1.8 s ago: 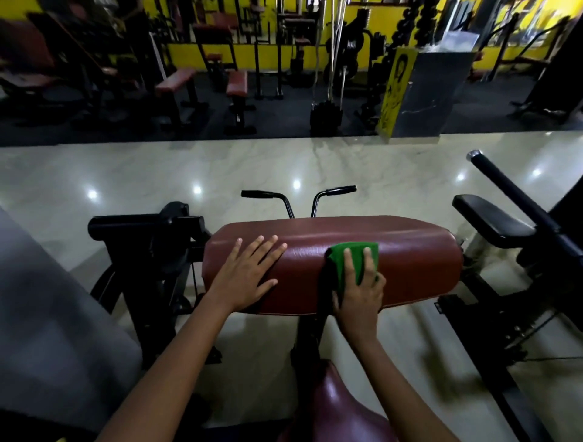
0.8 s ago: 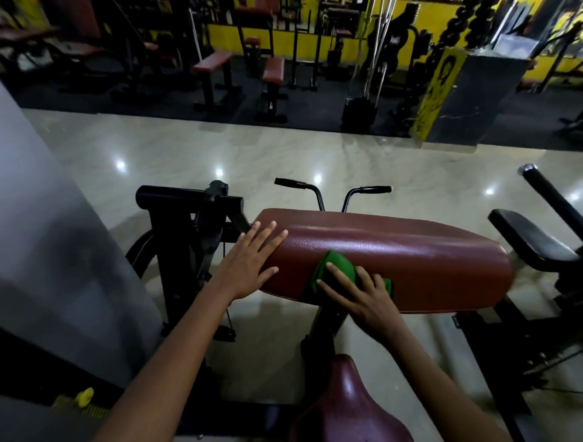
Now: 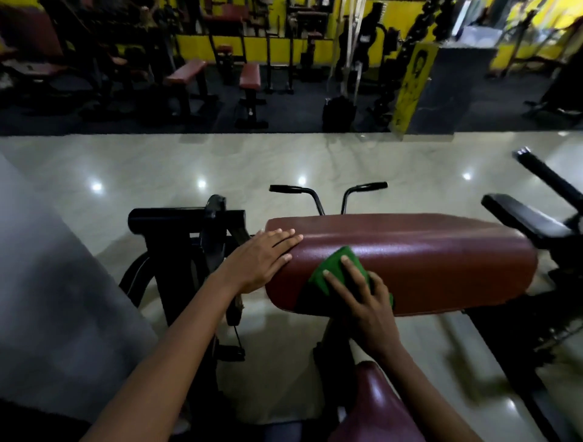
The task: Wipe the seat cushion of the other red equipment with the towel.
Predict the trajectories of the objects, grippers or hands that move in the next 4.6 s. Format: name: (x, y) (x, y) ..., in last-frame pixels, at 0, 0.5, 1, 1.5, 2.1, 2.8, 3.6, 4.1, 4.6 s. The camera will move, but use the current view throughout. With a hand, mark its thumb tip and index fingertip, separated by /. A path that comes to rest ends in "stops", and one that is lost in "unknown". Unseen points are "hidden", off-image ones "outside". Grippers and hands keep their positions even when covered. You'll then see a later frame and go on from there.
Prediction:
green and black towel: (340, 280) (297, 281) (276, 292) (300, 313) (340, 319) (394, 327) (458, 314) (482, 313) (541, 275)
left hand: (293, 254)/(300, 233) (290, 239)/(309, 233) (289, 242)/(310, 231) (317, 274)/(338, 247) (347, 284)/(374, 264) (416, 277)/(440, 257) (448, 280)/(469, 255) (485, 275)/(498, 250) (493, 275)/(507, 247)
right hand: (341, 308)/(337, 268) (277, 309)/(295, 267) (273, 304)/(256, 279) (314, 306)/(348, 309) (354, 316)/(379, 323) (419, 312)/(438, 322) (474, 308)/(493, 311) (496, 303)/(510, 306) (547, 258)/(538, 252)

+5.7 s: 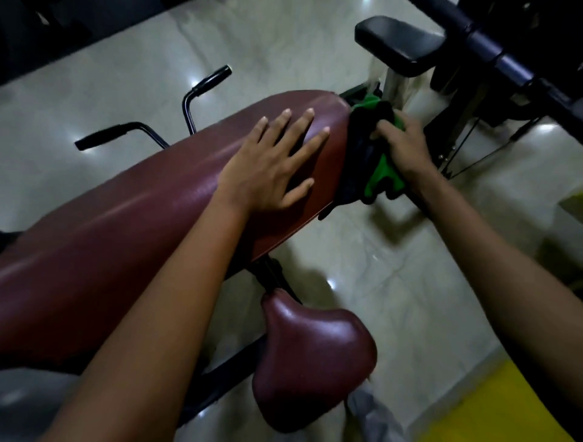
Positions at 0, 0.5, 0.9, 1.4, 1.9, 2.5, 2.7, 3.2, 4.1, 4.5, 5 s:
green and black towel: (372, 150) (342, 261) (307, 337) (304, 325) (295, 322) (284, 312) (300, 338) (289, 330) (316, 342) (332, 330) (334, 336)
left hand: (310, 177)/(317, 128) (298, 321)/(299, 295) (283, 357)/(281, 336) (279, 359)/(276, 335) (274, 356)/(275, 335) (281, 407)/(278, 370) (280, 410)/(278, 372) (276, 400)/(279, 369) (293, 315)/(296, 299) (293, 323)/(303, 305) (294, 323)/(308, 309)
right hand: (372, 130)/(372, 133) (344, 258)/(344, 238) (302, 342)/(302, 311) (298, 338)/(290, 308) (290, 335)/(285, 310) (278, 329)/(273, 303) (290, 349)/(281, 322) (284, 348)/(272, 325) (303, 357)/(306, 326) (326, 333)/(333, 308) (326, 345)/(333, 318)

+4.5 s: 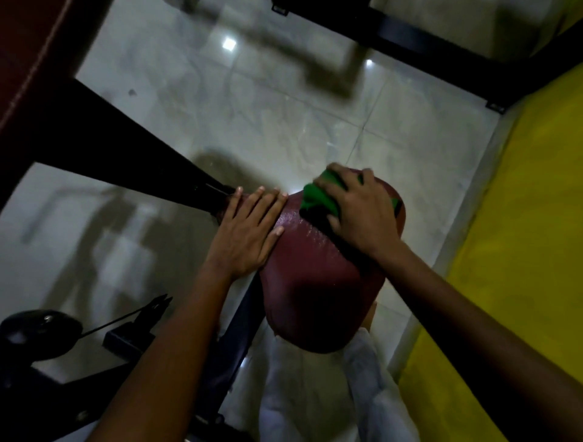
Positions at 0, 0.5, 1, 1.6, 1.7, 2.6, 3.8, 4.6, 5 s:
green and black towel: (335, 202) (341, 209) (354, 243) (359, 250) (384, 219) (326, 309) (321, 311) (373, 308) (397, 273)
left hand: (279, 224)/(279, 195) (279, 223)/(289, 195) (306, 228)/(319, 195) (310, 228)/(322, 194) (309, 227)/(321, 194) (309, 228)/(321, 194) (284, 227)/(296, 198) (349, 242)/(355, 210) (352, 244)/(358, 210)
right hand: (329, 211)/(322, 174) (337, 227)/(329, 187) (345, 244)/(352, 209) (355, 253)/(360, 218) (381, 218)/(392, 183) (319, 318)/(313, 288) (319, 317)/(298, 300) (379, 293)/(396, 265) (389, 269)/(401, 256)

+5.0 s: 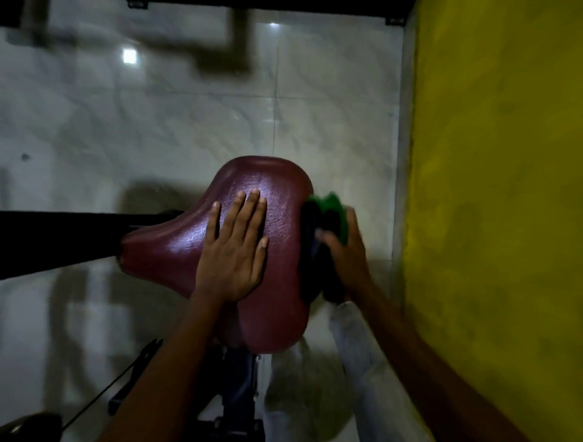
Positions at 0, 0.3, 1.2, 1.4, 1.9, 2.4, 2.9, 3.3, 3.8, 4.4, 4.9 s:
green and black towel: (324, 242) (322, 274) (322, 204) (309, 170) (268, 153) (240, 156) (210, 175) (196, 191) (169, 208) (136, 220) (114, 260)
left hand: (263, 235)/(257, 197) (263, 234)/(257, 196) (261, 232)/(254, 196) (262, 232)/(256, 196) (260, 232)/(255, 197) (250, 224)/(224, 197) (237, 229)/(190, 239) (232, 232)/(185, 254) (231, 232)/(186, 258) (222, 258)/(207, 296) (223, 258)/(211, 302)
right hand: (314, 242)/(323, 222) (313, 262)/(322, 243) (312, 189)/(313, 180) (298, 160)/(293, 155) (244, 142)/(237, 141) (211, 155)/(203, 156) (185, 192)/(180, 196) (173, 205)/(161, 205) (148, 213)/(139, 214) (108, 233)/(106, 226) (117, 288)/(114, 291)

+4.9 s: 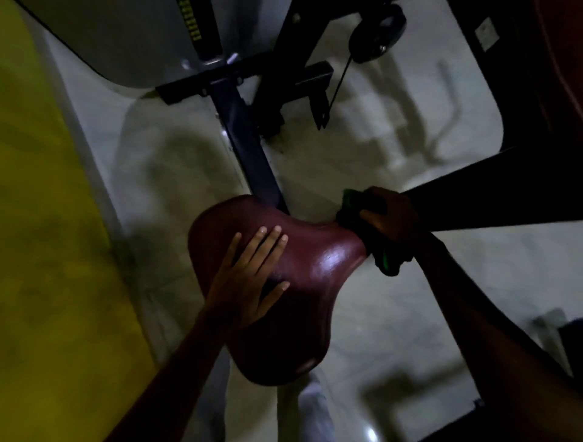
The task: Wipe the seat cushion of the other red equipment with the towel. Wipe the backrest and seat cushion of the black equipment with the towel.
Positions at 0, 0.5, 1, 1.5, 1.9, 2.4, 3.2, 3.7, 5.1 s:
green and black towel: (372, 230) (352, 222) (291, 201) (239, 194) (212, 204) (296, 203) (338, 167) hidden hidden
left hand: (286, 276)/(277, 234) (281, 269)/(243, 231) (277, 269)/(241, 232) (268, 273)/(242, 237) (266, 273)/(242, 237) (267, 274)/(243, 238) outside/(80, 32) unknown
right hand: (357, 209)/(360, 203) (334, 219)/(326, 211) (267, 202)/(265, 189) (212, 201)/(206, 191) (189, 210)/(186, 205) (279, 201)/(270, 190) (278, 104)/(274, 46) unknown

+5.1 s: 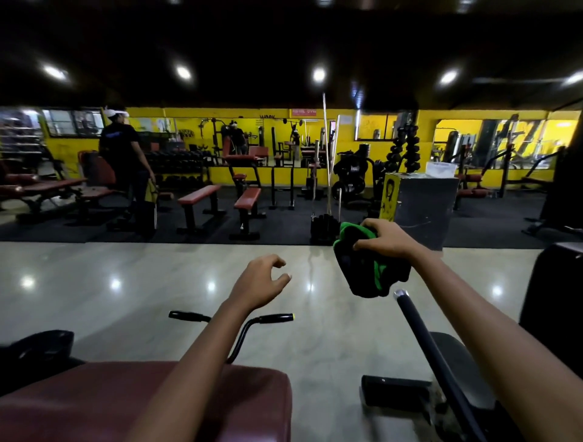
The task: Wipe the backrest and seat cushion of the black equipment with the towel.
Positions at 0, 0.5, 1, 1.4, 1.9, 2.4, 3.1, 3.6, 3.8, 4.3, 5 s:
green and black towel: (366, 261) (390, 243) (420, 233) (440, 239) (458, 244) (463, 249) (458, 290) (454, 321) (463, 349) (468, 387) (474, 397)
left hand: (290, 271)/(286, 261) (335, 248)/(330, 242) (377, 230)/(376, 228) (403, 228)/(405, 226) (436, 228)/(440, 228) (463, 237)/(470, 239) (484, 275)/(495, 287) (490, 329)/(498, 341) (491, 353)/(506, 367) (489, 381)/(506, 397) (488, 382)/(506, 399)
right hand: (353, 244)/(358, 236) (379, 232)/(383, 227) (414, 224)/(420, 222) (439, 230)/(446, 229) (462, 235)/(467, 234) (465, 245)/(470, 248) (469, 286)/(476, 295) (465, 325)/(465, 331) (471, 353)/(471, 362) (467, 381)/(481, 395) (473, 392)/(485, 406)

